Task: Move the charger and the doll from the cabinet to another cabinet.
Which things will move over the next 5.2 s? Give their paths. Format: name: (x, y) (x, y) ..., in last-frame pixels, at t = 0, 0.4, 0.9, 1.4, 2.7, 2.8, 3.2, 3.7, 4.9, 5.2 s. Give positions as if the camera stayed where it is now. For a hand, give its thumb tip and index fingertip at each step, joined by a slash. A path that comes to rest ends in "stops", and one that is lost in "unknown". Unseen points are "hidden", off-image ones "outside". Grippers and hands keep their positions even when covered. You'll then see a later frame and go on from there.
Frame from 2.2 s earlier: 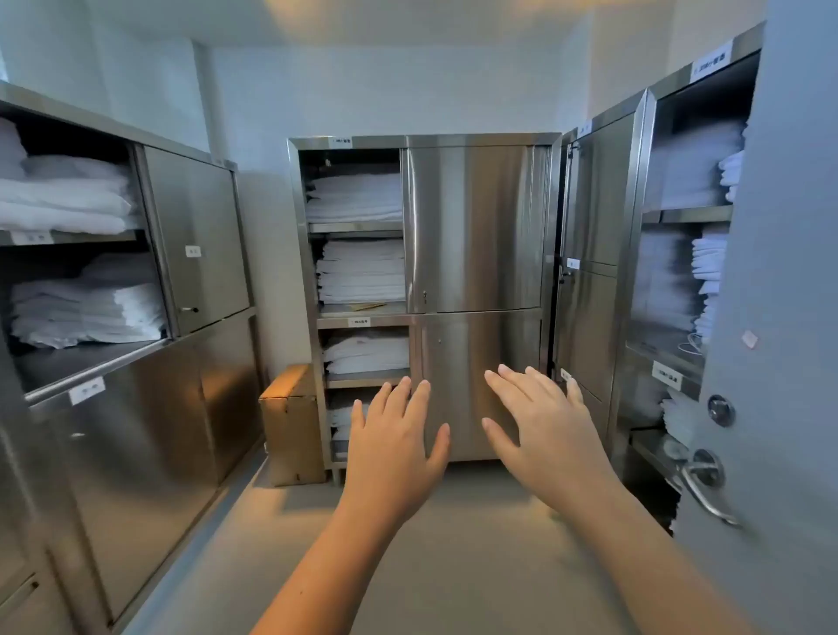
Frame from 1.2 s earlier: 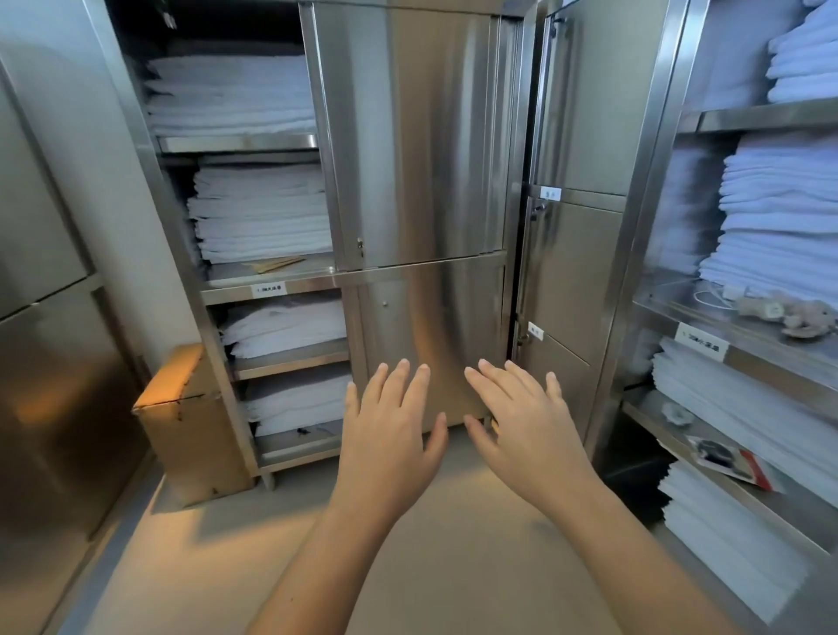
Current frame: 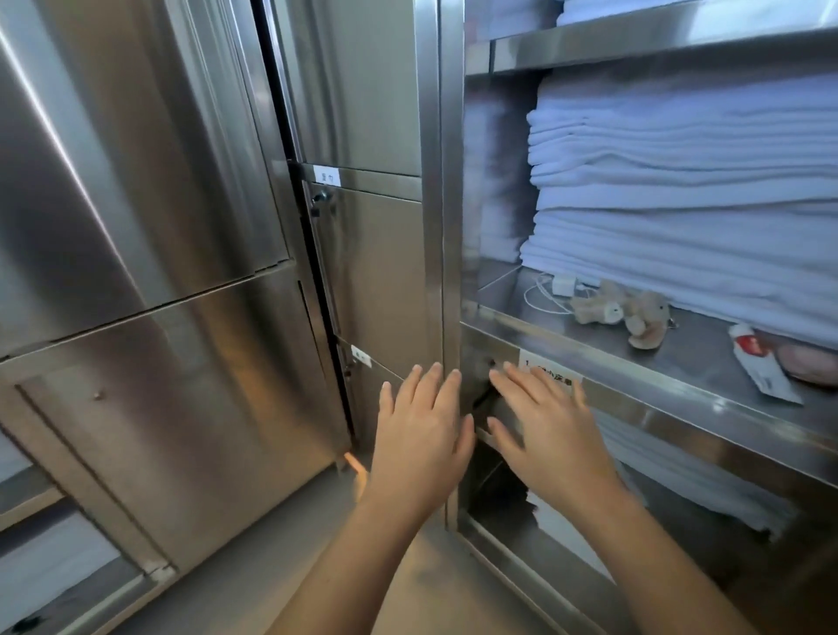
left hand: (468, 411)/(456, 364) (479, 342)/(481, 307) (541, 331)/(549, 303) (582, 324)/(589, 301) (572, 314)/(579, 289) (570, 314)/(576, 295) (564, 324)/(570, 313) (544, 344)/(559, 328) (549, 330)/(564, 323) (560, 284)/(567, 294)
right hand: (485, 410)/(485, 359) (495, 346)/(505, 313) (556, 332)/(573, 303) (613, 321)/(623, 296) (624, 317)/(618, 303) (621, 311)/(615, 303) (607, 311)/(604, 306) (602, 332)/(588, 313) (609, 325)/(599, 317) (624, 315)/(612, 287)

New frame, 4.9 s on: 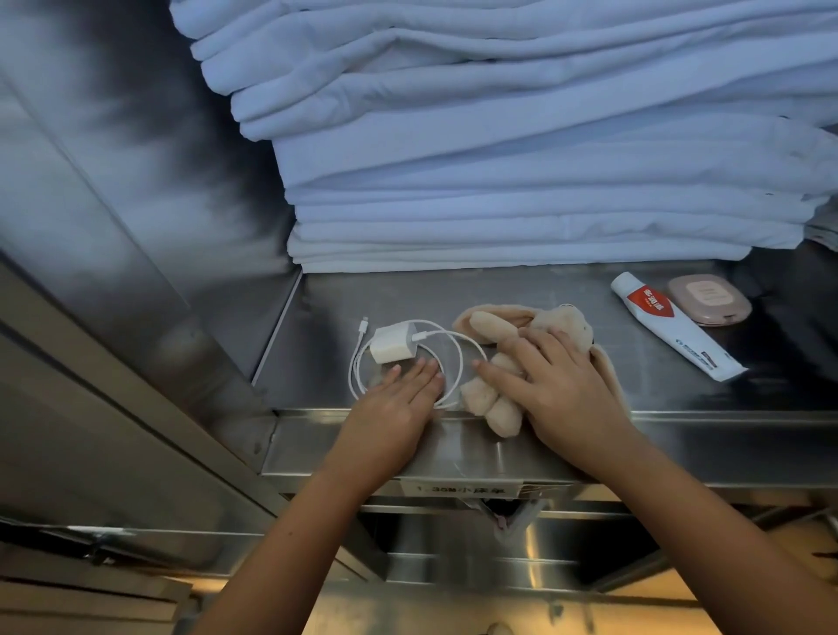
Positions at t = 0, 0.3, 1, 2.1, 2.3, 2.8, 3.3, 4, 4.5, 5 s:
white charger with cable: (397, 348) (391, 321) (403, 331) outside hidden hidden hidden hidden hidden hidden
beige plush bunny doll: (533, 360) (538, 318) (526, 275) outside outside hidden hidden hidden hidden hidden
left hand: (419, 403)/(432, 376) (411, 336)/(421, 338) (356, 237)/(412, 246) unknown
right hand: (514, 374)/(486, 355) (523, 343)/(493, 308) (517, 294)/(480, 262) outside outside unknown

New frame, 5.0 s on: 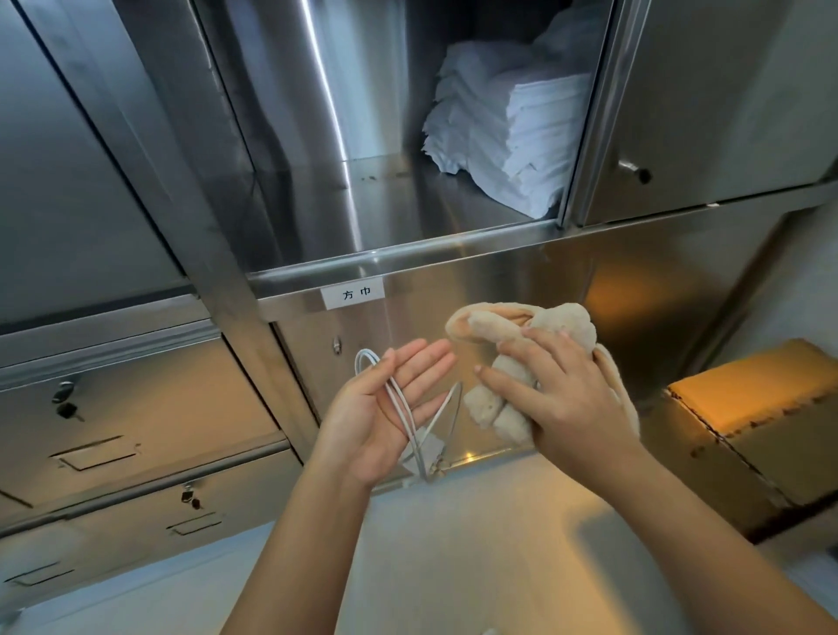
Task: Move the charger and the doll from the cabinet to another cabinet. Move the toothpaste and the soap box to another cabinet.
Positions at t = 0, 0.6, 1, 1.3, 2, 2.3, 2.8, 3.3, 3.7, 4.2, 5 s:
white charger with cable: (418, 435) (397, 285) (332, 219) (296, 202) (281, 218) (293, 231) stops
beige plush bunny doll: (534, 364) (477, 245) (422, 193) (384, 183) (368, 199) (370, 209) (362, 220) (359, 207) stops
left hand: (394, 351)/(433, 342) (375, 221)/(403, 212) (310, 157)/(335, 150) (276, 142)/(300, 137) (319, 184)/(332, 182) (338, 220)/(331, 210) (328, 221)/(329, 210) (339, 229)/(335, 219) (346, 244)/(333, 220) (342, 220)/(328, 199) (251, 311)/(227, 291)
right hand: (514, 395)/(489, 364) (460, 253)/(442, 238) (399, 198)/(383, 184) (362, 186)/(346, 174) (350, 202)/(338, 202) (359, 209)/(347, 212) (346, 224)/(330, 225) (340, 215)/(330, 191) (344, 237)/(330, 201) (344, 227)/(331, 189) (283, 295)/(253, 270)

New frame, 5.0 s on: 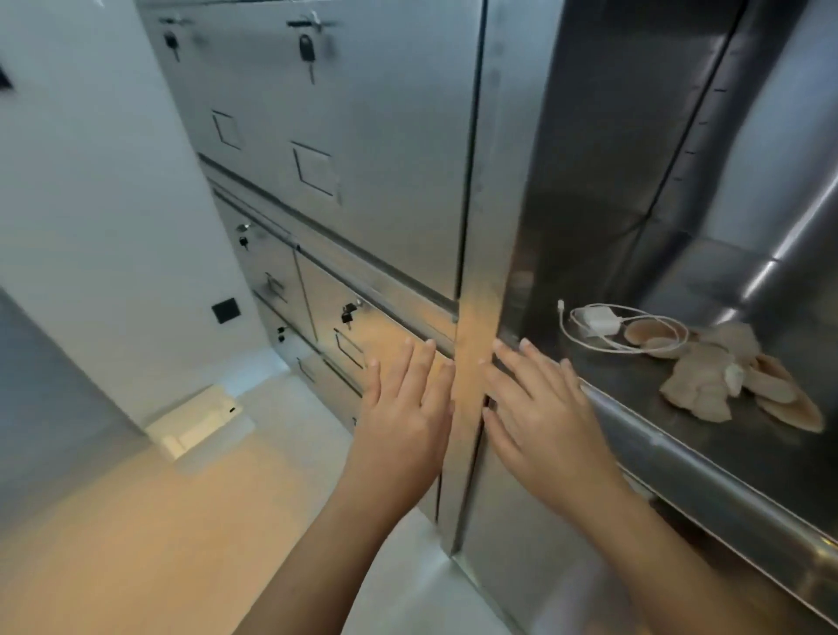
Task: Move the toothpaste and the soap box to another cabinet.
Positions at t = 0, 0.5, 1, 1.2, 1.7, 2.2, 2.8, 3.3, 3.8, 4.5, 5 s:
left hand: (440, 407)/(440, 368) outside outside outside unknown
right hand: (489, 418)/(485, 367) (93, 587)/(50, 531) outside outside unknown

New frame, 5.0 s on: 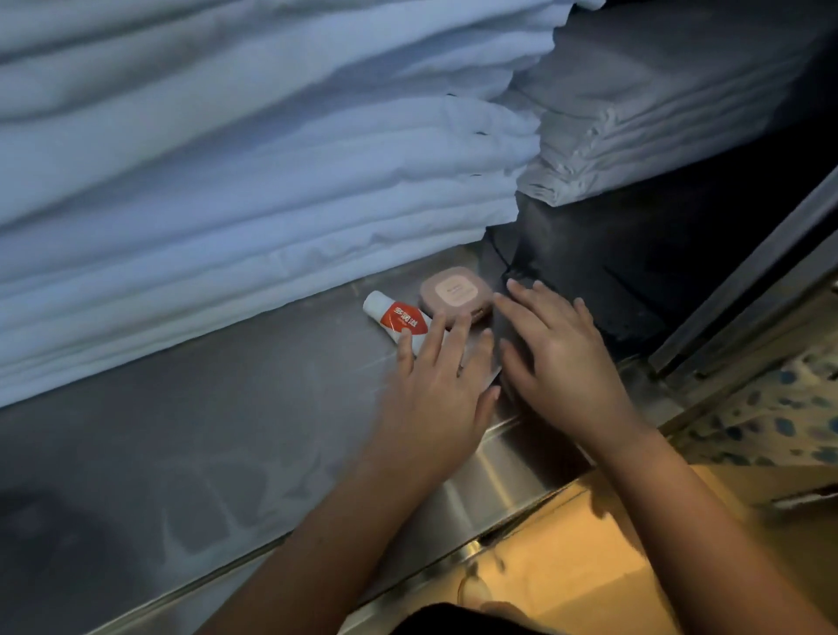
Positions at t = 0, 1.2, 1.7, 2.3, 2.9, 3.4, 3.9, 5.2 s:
white and red toothpaste tube: (409, 326) (407, 341) (411, 346) (432, 396) (442, 406) (432, 421) (420, 405) outside
pink soap box: (456, 295) (445, 300) (466, 329) (497, 384) (511, 392) (506, 394) (513, 390) outside
left hand: (490, 380)/(478, 338) (472, 397)/(447, 334) (477, 423)/(454, 347) (475, 500)/(473, 439) (449, 484)/(475, 387) (455, 456)/(465, 407) (437, 421)/(470, 368) outside/(681, 613)
right hand: (503, 344)/(497, 297) (437, 326)/(423, 275) (452, 355)/(443, 303) (475, 419)/(469, 350) (508, 417)/(482, 356) (501, 412)/(475, 349) (508, 393)/(480, 340) outside

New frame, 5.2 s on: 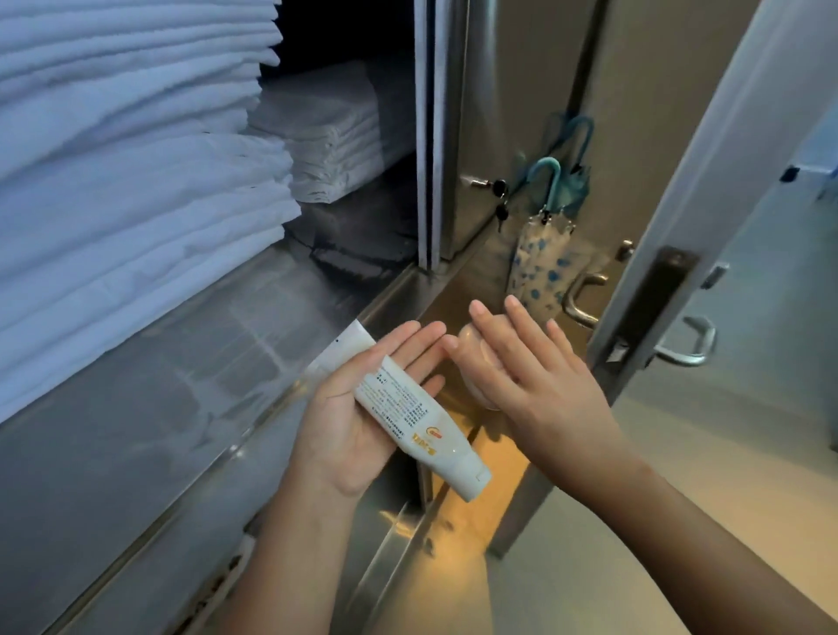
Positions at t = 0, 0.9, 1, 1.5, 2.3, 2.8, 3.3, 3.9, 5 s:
white and red toothpaste tube: (409, 412) outside outside outside hidden hidden hidden hidden hidden
pink soap box: (482, 365) outside hidden hidden hidden hidden hidden hidden hidden
left hand: (387, 346)/(425, 320) outside outside unknown

